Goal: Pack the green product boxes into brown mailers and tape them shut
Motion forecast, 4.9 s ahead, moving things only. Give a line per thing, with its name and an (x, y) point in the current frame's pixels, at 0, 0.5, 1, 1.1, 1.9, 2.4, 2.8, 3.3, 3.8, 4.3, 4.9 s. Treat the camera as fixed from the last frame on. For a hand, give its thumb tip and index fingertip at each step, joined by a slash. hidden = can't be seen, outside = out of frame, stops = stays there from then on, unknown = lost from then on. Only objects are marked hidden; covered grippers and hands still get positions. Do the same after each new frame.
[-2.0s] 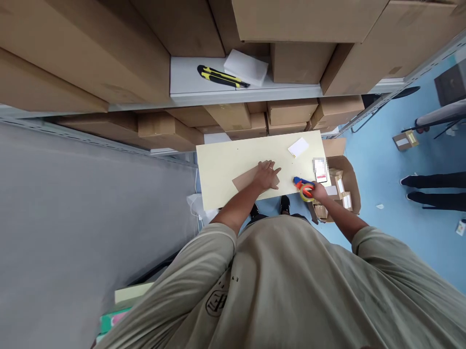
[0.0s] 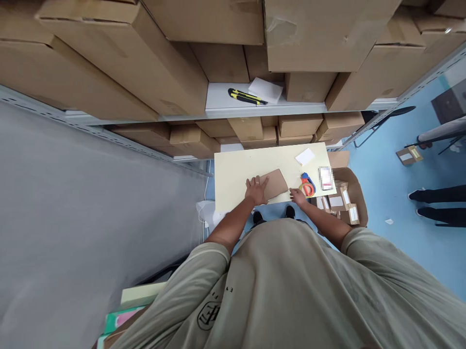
white adhesive label: (305, 157) (305, 157) (305, 157) (305, 157) (304, 156) (300, 152) (295, 147) (292, 158) (299, 166) (307, 172) (338, 171)
small white paper slip: hidden hidden hidden hidden hidden hidden (280, 150) (272, 162) (273, 171) (283, 183) (285, 159)
left hand: (266, 202)/(267, 177) (264, 191)/(267, 177) (260, 178)/(256, 169) (261, 177)/(256, 168) (243, 202)/(223, 198) (244, 195)/(220, 188) (264, 161)/(253, 147) (276, 158)/(274, 151) (278, 168)/(278, 162) (287, 177)/(283, 175) (279, 158)/(276, 158)

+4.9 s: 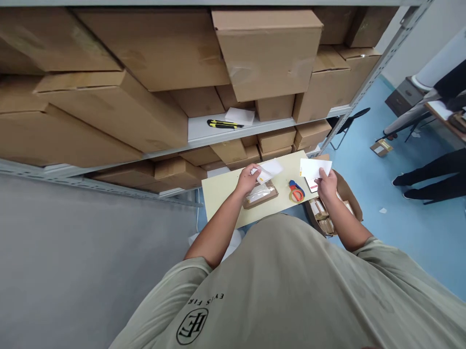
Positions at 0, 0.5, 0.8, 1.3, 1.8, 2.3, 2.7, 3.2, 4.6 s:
white adhesive label: (315, 170) (315, 194) (320, 193) (310, 175) (272, 157) (248, 165) (250, 170) (252, 170) (255, 172)
small white paper slip: (268, 170) (285, 160) (289, 165) stops
left hand: (263, 169)/(260, 171) (284, 159)/(282, 161) (284, 166)/(284, 162) (285, 163)/(281, 160) (252, 162)/(256, 166) (227, 167)/(232, 171) (230, 169)/(231, 173) (234, 173)/(233, 177) (238, 175)/(236, 181)
right hand: (319, 166)/(321, 167) (318, 193)/(318, 195) (322, 193)/(321, 196) (312, 175)/(312, 177) (279, 155)/(280, 154) (258, 159)/(259, 157) (259, 163)/(261, 161) (260, 163)/(262, 161) (262, 165)/(263, 164)

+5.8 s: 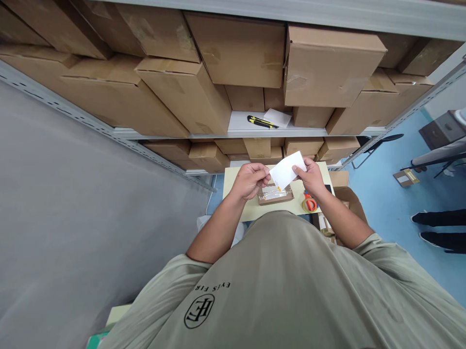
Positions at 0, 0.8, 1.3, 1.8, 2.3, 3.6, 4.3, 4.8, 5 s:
white adhesive label: (288, 170) (275, 184) (314, 163) (332, 170) (318, 164) (325, 198) (300, 193) (284, 183) (282, 180)
white label backing paper: hidden hidden (250, 161) (248, 168) (212, 214) hidden (192, 238) hidden hidden
left hand: (272, 173)/(266, 175) (276, 177)/(274, 177) (245, 171)/(244, 172) (243, 172)/(244, 173) (211, 215)/(211, 216) unknown
right hand: (290, 165)/(292, 160) (276, 172)/(277, 177) (328, 161)/(329, 168) (338, 168)/(339, 170) (327, 168)/(328, 169) (329, 202)/(328, 200) (303, 190)/(304, 191) (289, 179)/(292, 179) (288, 178)/(291, 178)

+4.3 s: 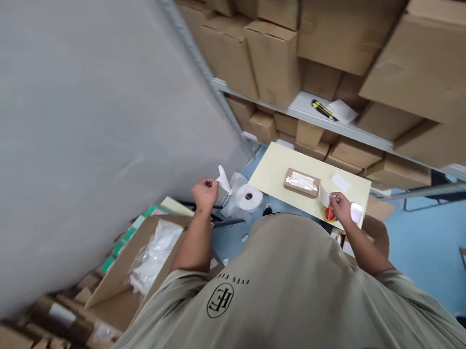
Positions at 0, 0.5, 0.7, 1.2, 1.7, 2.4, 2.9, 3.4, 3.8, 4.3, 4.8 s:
folded brown mailer box: (301, 183) (301, 183) (301, 183) (301, 183) (301, 183) (301, 183) (301, 183) (301, 183) (301, 183) (306, 186) (357, 201)
white adhesive label: (325, 196) (314, 177) (313, 173) (305, 167) (301, 175) (301, 182) (301, 183) (301, 182) (301, 182) (305, 184) (359, 200)
right hand: (329, 195)/(330, 197) (321, 176)/(324, 178) (321, 174)/(324, 177) (310, 176)/(313, 178) (310, 185)/(308, 185) (310, 188)/(313, 186) (309, 187)/(312, 185) (298, 197)/(306, 183) (307, 203)/(317, 191) (318, 205)/(334, 187) (353, 221)/(377, 201)

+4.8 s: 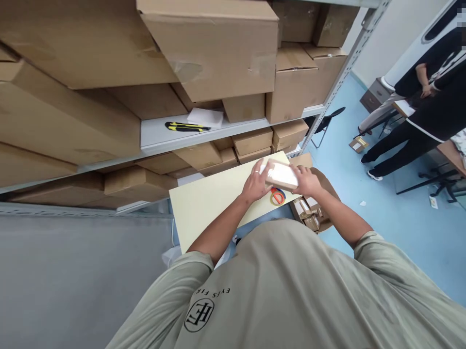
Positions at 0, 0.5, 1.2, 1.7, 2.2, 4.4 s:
folded brown mailer box: (281, 175) (338, 167) (330, 203) (330, 203) hidden hidden
white adhesive label: (282, 174) (341, 164) (332, 203) hidden hidden hidden
left hand: (270, 185)/(266, 160) (249, 199)/(232, 183) (246, 210)/(229, 195) (234, 231)/(236, 237) (238, 288)/(244, 290) outside
right hand: (292, 190)/(292, 163) (335, 177)/(351, 162) (329, 185)/(341, 173) (302, 188)/(305, 192) (273, 215)/(279, 213) unknown

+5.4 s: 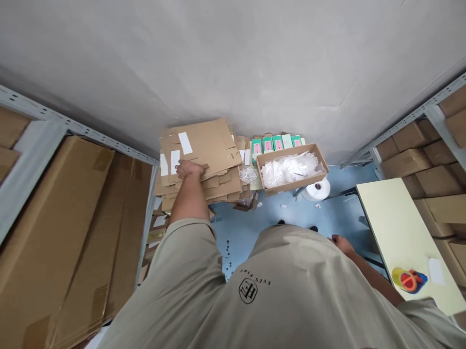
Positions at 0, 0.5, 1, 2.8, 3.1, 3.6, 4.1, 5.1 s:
flat brown cardboard mailer blank: (206, 148) (201, 142) (195, 133) (191, 151) (191, 151) (191, 151) (191, 151) hidden
green and white product box: (256, 148) (256, 148) (256, 148) (256, 148) (256, 148) (251, 146) (240, 120) (394, 190)
right hand: (327, 239)/(334, 246) (331, 240)/(336, 247) (330, 239)/(335, 247) (334, 240)/(337, 247) (334, 254)/(339, 261) (335, 265)/(341, 272) (332, 255)/(337, 261) (405, 256)/(399, 259)

